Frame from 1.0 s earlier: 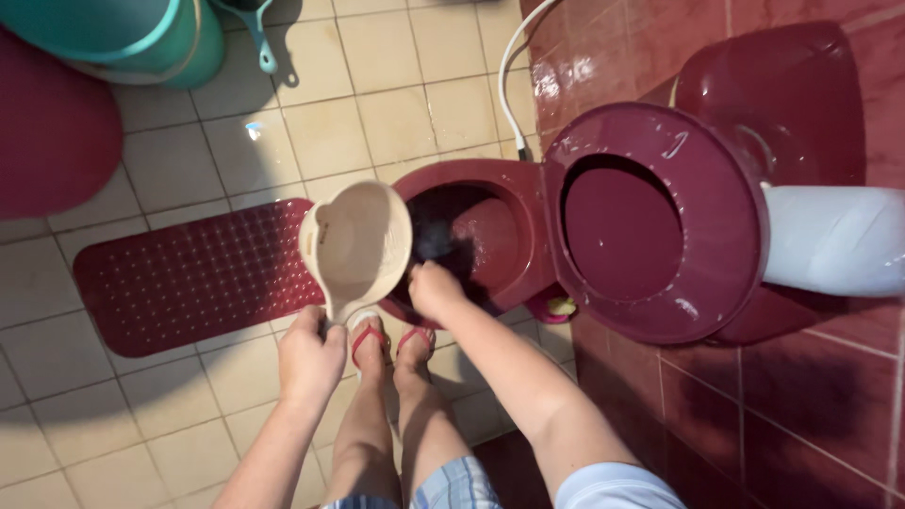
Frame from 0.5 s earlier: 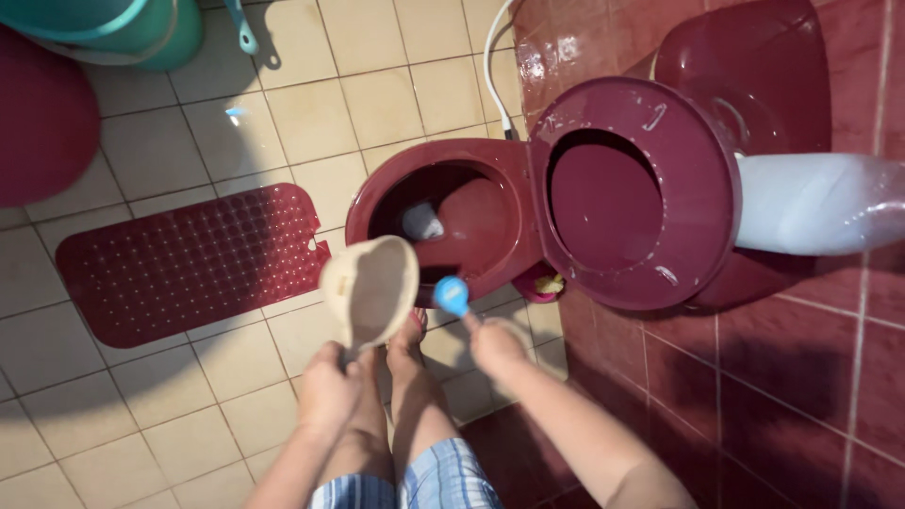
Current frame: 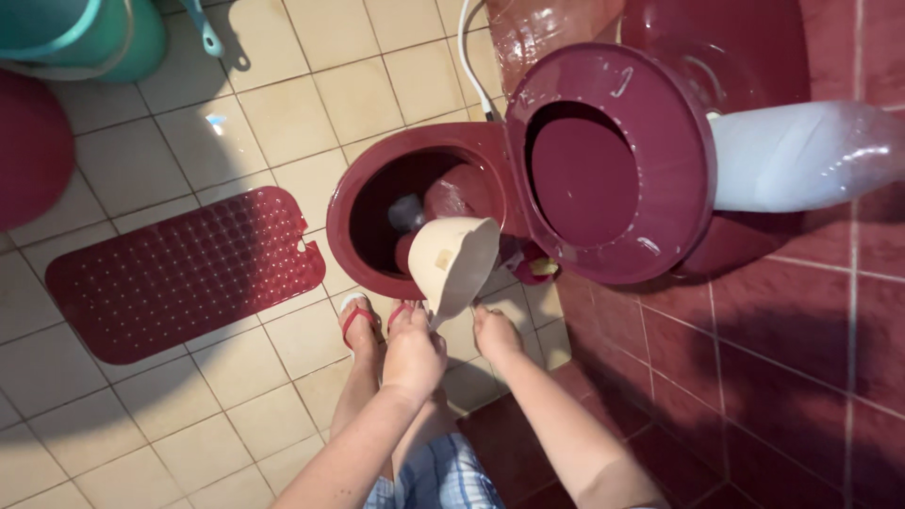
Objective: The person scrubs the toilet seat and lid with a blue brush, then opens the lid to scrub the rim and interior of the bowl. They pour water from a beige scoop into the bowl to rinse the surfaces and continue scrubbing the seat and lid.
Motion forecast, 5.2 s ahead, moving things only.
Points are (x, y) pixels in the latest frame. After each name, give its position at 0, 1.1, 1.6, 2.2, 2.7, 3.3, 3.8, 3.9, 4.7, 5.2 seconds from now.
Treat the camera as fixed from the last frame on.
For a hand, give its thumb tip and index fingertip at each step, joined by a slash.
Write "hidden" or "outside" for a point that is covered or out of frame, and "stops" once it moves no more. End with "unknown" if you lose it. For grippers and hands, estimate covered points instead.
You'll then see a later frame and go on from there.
beige plastic scoop: (452, 264) (578, 107) (549, 201) (530, 85) (333, 178) (139, 213) (244, 222) (258, 218) (387, 178) (303, 229)
blue scrub brush: hidden (647, 210) (594, 243) (672, 131) (649, 78) (279, 229) (328, 245) (339, 243) (491, 188) (476, 173)
maroon toilet seat and lid: (608, 164) (608, 164) (608, 164) (608, 164) (587, 147) (430, 188) (436, 198) (422, 194) stops
left hand: (434, 333)/(425, 311) (518, 227)/(505, 208) (501, 291)/(494, 271) (469, 206)/(459, 185) (325, 271)/(322, 266) (182, 307)/(176, 310) (256, 311)/(256, 310) (270, 311)/(267, 308) (372, 265)/(368, 253) (308, 302)/(305, 299)
right hand: (484, 306)/(484, 310) (598, 276)/(641, 248) (565, 300)/(595, 267) (653, 216)/(701, 159) (656, 174)/(672, 115) (334, 237)/(323, 226) (340, 243)/(331, 233) (349, 242)/(338, 229) (480, 224)/(483, 218) (469, 209)/(473, 197)

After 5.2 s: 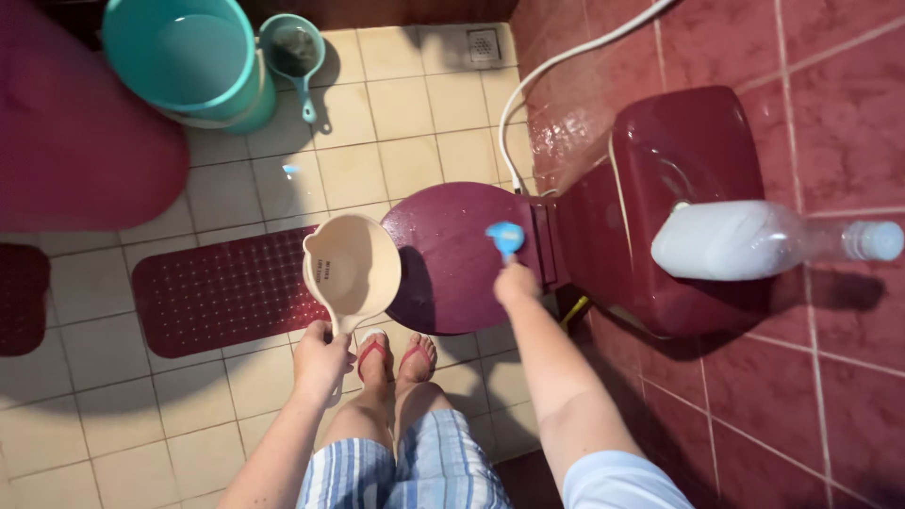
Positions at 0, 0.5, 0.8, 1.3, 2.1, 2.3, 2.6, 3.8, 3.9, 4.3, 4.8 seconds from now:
beige plastic scoop: (351, 269) (343, 271) (338, 276) (366, 274) (414, 277) (458, 291) (497, 302) (265, 288) (261, 294) (270, 324) (341, 333)
blue scrub brush: (506, 240) (443, 260) (484, 263) (530, 228) (620, 265) (664, 361) outside (394, 304) (380, 319) (386, 343) (393, 368)
translucent plastic bottle: (747, 240) (747, 240) (747, 240) (747, 240) (747, 240) (747, 240) (747, 240) (347, 374) (341, 384) (341, 391) (410, 416)
left hand: (344, 332)/(341, 330) (341, 336)/(338, 336) (338, 340)/(335, 339) (356, 335)/(353, 336) (389, 346)/(388, 346) (420, 366)/(418, 359) (453, 379)/(449, 371) (279, 385)/(289, 355) (274, 392)/(284, 366) (269, 417)/(273, 404) (341, 417)/(331, 413)
right hand: (496, 272)/(500, 261) (465, 293)/(464, 273) (483, 294)/(488, 279) (533, 268)/(540, 245) (594, 336)/(625, 304) (645, 408)/(684, 385) (759, 304)/(835, 306) (365, 378)/(373, 361) (346, 392)/(357, 372) (362, 382)/(353, 368) (433, 410)/(419, 392)

